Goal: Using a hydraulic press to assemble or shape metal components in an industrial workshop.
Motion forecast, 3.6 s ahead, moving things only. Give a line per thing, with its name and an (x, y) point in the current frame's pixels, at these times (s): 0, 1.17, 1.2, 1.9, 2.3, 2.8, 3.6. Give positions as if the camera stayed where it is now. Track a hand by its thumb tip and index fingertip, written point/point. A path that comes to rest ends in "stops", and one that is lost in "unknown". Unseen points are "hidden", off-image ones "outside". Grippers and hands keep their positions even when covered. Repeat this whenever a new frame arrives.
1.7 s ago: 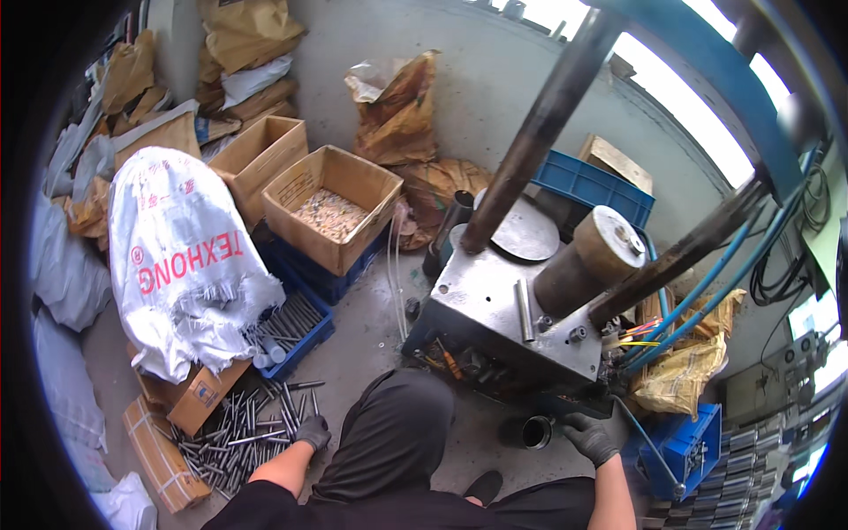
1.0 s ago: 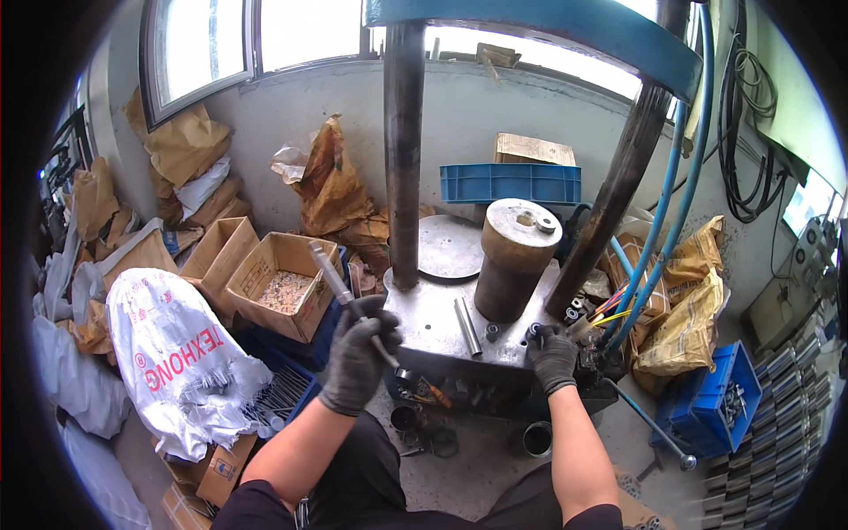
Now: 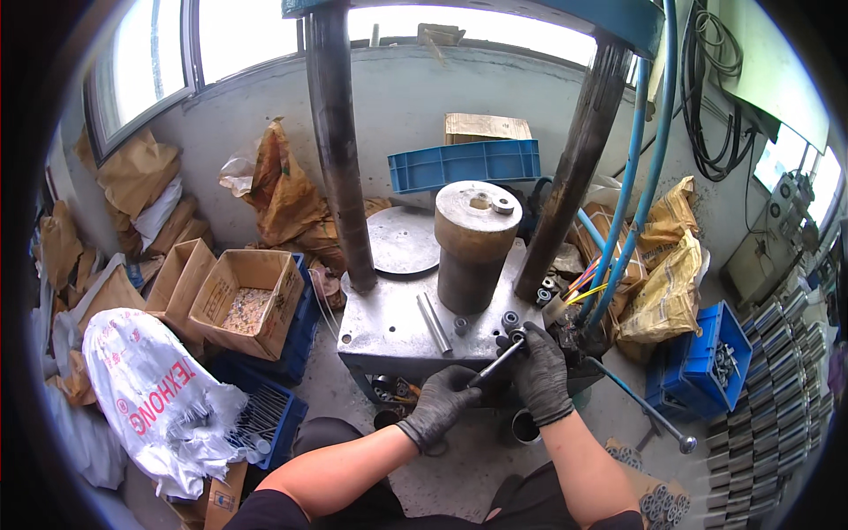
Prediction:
steel shaft: (496, 363) (627, 496) (625, 503) (612, 524) outside (597, 520) (634, 518)
left hand: (479, 391)/(477, 379) (470, 397)/(468, 396) (470, 399)/(467, 398) (455, 418)/(454, 411) (451, 422)/(452, 415) (441, 425)/(441, 416) (451, 435)/(449, 427)
right hand: (526, 336)/(519, 323) (642, 480)/(631, 486) (644, 492)/(632, 497) (618, 519)/(619, 517) (613, 524)/(616, 522) (602, 517)/(612, 517) (616, 516)/(624, 523)

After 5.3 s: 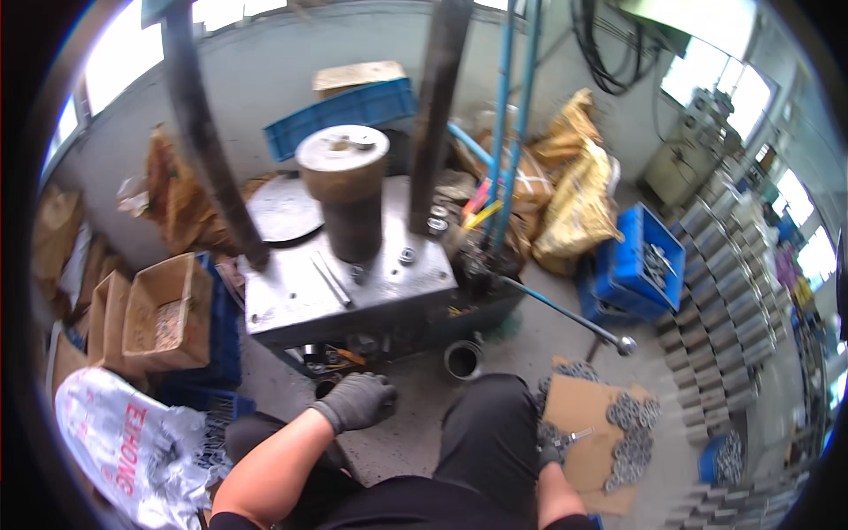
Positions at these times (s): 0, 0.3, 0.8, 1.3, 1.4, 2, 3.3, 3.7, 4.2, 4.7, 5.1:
steel shaft: (571, 439) (558, 413) (562, 387) (388, 336) (390, 336) (391, 340) (366, 342) (355, 321) (349, 303) (297, 143) (335, 104)
steel sleeve tube: (330, 278) (330, 278) (330, 278) (330, 278) (330, 278) (330, 278) (315, 269) (314, 269) (314, 234) (278, 91) (329, 44)
small ring bearing: hidden hidden (565, 379) (374, 318) (378, 318) (380, 327) (358, 328) (345, 308) (340, 285) (292, 129) (333, 89)
perforated metal disc: hidden (552, 442) (554, 407) (418, 364) (425, 374) (425, 374) (395, 382) (379, 354) (372, 338) (313, 167) (345, 138)
blue lever with ball knob: (566, 314) (566, 314) (566, 314) (566, 314) (566, 314) (567, 308) (558, 308) (554, 306) (559, 307) (548, 303) (548, 302)
left hand: (407, 408)/(403, 396) (387, 412)/(387, 399) (401, 407)/(397, 395) (427, 345)/(425, 331) (414, 348)/(414, 348) (414, 350)/(419, 352) (389, 356)/(392, 362) (373, 324)/(382, 333) (366, 310)/(367, 314) (319, 151)/(315, 145) (354, 116)/(348, 118)
right hand: (549, 441)/(556, 427) (541, 424)/(547, 421) (552, 400)/(551, 400) (445, 350)/(453, 337) (468, 350)/(481, 337) (608, 328)/(604, 319) (586, 327)/(587, 321) (587, 327)/(586, 323) (587, 330)/(584, 324) (575, 336)/(564, 311) (569, 336)/(562, 316)

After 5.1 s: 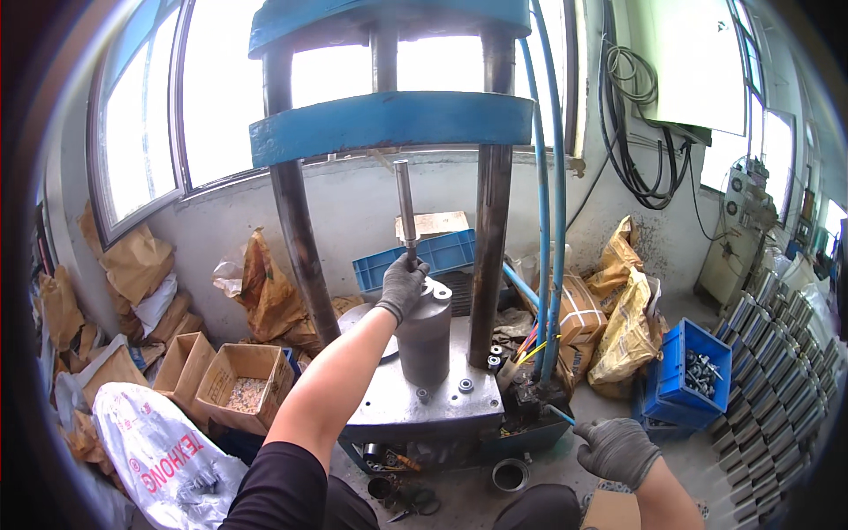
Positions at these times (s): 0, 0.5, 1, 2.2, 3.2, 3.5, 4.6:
steel shaft: (412, 256) (420, 267) (420, 268) (422, 265) (427, 266) (427, 265) (423, 281)
steel sleeve tube: (405, 200) (419, 209) (421, 213) (424, 211) (427, 217) (427, 216) (424, 227)
small ring bearing: (411, 242) (420, 249) (421, 254) (424, 254) (427, 257) (428, 255) (426, 262)
blue lever with ball knob: (575, 423) (575, 438) (571, 448) (569, 446) (579, 390) (578, 419) (573, 444)
left hand: (427, 268)/(423, 268) (433, 280)/(426, 272) (430, 270)/(414, 236) (429, 268)/(420, 244) (432, 267)/(426, 250) (432, 267)/(426, 249) (423, 263)/(429, 256)
right hand: (586, 449)/(583, 434) (582, 483)/(583, 471) (577, 497)/(576, 490) (587, 487)/(585, 478) (614, 339)/(611, 335) (612, 405)/(607, 391) (590, 491)/(589, 487)

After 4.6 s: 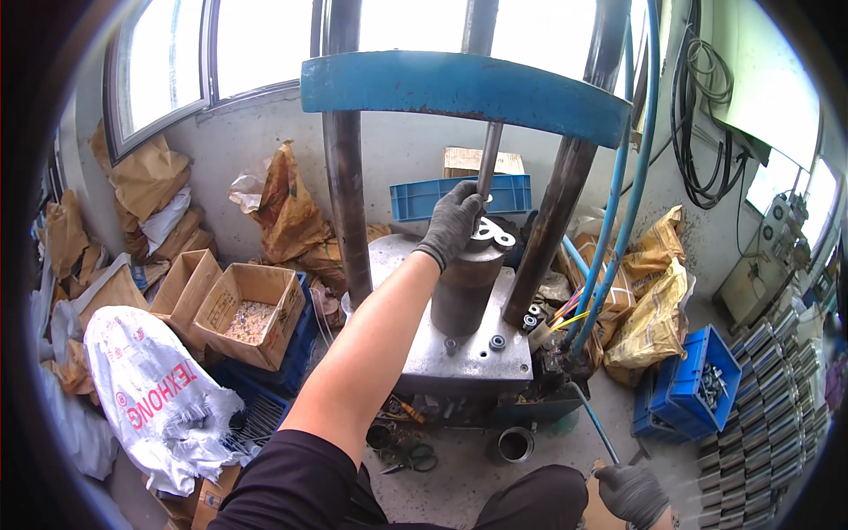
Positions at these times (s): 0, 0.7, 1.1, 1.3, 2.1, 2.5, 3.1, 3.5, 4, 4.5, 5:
blue lever with ball knob: (599, 429) (601, 428) (603, 425) (603, 428) (603, 424) (633, 361) (634, 354) (636, 355) (636, 359) (626, 420) (626, 420)
left hand: (480, 198)/(487, 192) (478, 205)/(485, 200) (476, 206)/(484, 201) (476, 206)/(485, 202) (475, 209)/(486, 203) (473, 207)/(482, 204) (453, 184)/(456, 186) (457, 227)/(455, 216) (452, 351)/(449, 345) (448, 335)/(446, 334) (475, 398)/(483, 383)
right hand: (603, 483)/(602, 478) (607, 477)/(607, 468) (609, 472)/(607, 462) (607, 476)/(605, 467) (616, 467)/(615, 455) (680, 304)/(680, 292) (661, 282)/(669, 289) (658, 282)/(668, 289) (661, 297)/(673, 297) (587, 439)/(592, 420) (469, 421)/(474, 403)

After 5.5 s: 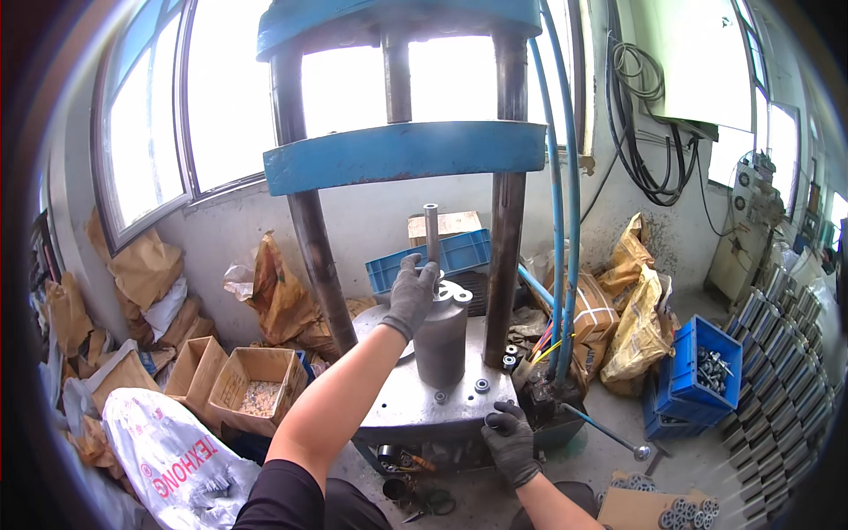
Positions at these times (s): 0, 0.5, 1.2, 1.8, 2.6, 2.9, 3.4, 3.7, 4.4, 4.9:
steel shaft: (435, 280) (432, 278) (418, 278) (432, 277) (440, 269) (443, 273) (424, 268) (448, 270) stops
steel sleeve tube: (432, 235) (429, 238) (365, 260) (371, 251) (397, 212) (400, 214) (395, 196) (445, 187) stops
small ring bearing: (435, 272) (432, 273) (405, 273) (411, 268) (426, 246) (428, 246) (416, 238) (427, 237) (453, 236) (456, 236)
perforated metal disc: (439, 290) (435, 288) (423, 278) (432, 274) (437, 257) (440, 259) (425, 252) (456, 250) (459, 251) (463, 250)
blue lever with ball knob: (604, 429) (604, 429) (604, 429) (604, 429) (606, 424) (598, 383) (584, 373) (598, 377) (588, 417) (588, 434)
left hand: (433, 266)/(422, 257) (441, 280)/(434, 268) (423, 266)/(409, 256) (426, 263)/(412, 256) (442, 251)/(430, 242) (442, 250)/(428, 241) (438, 244)/(435, 239) (457, 250)/(459, 243) (462, 242)/(456, 235) (468, 240)/(460, 232)
right hand: (483, 430)/(487, 422) (477, 351)/(482, 339) (454, 297)/(456, 287) (452, 297)/(462, 279) (629, 437)/(631, 435) (613, 324)/(618, 318) (607, 310)/(609, 303) (616, 322)/(618, 316) (604, 428)/(607, 413) (608, 479)/(602, 468)

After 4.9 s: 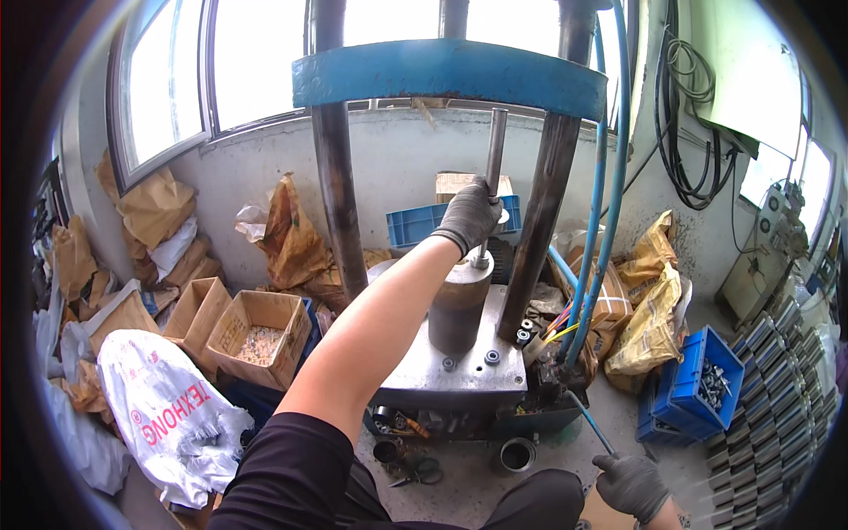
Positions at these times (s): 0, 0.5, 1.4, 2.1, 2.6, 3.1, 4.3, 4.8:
blue lever with ball knob: (594, 428) (595, 434) (616, 380) (595, 434) (598, 430) (597, 431) (598, 422) (615, 361)
right hand: (606, 478)/(601, 465) (597, 495)/(601, 492) (652, 327)/(654, 313) (594, 491)/(595, 484) (601, 477)/(600, 466) (598, 483)/(597, 473) (619, 446)/(619, 435) (646, 287)/(648, 283)

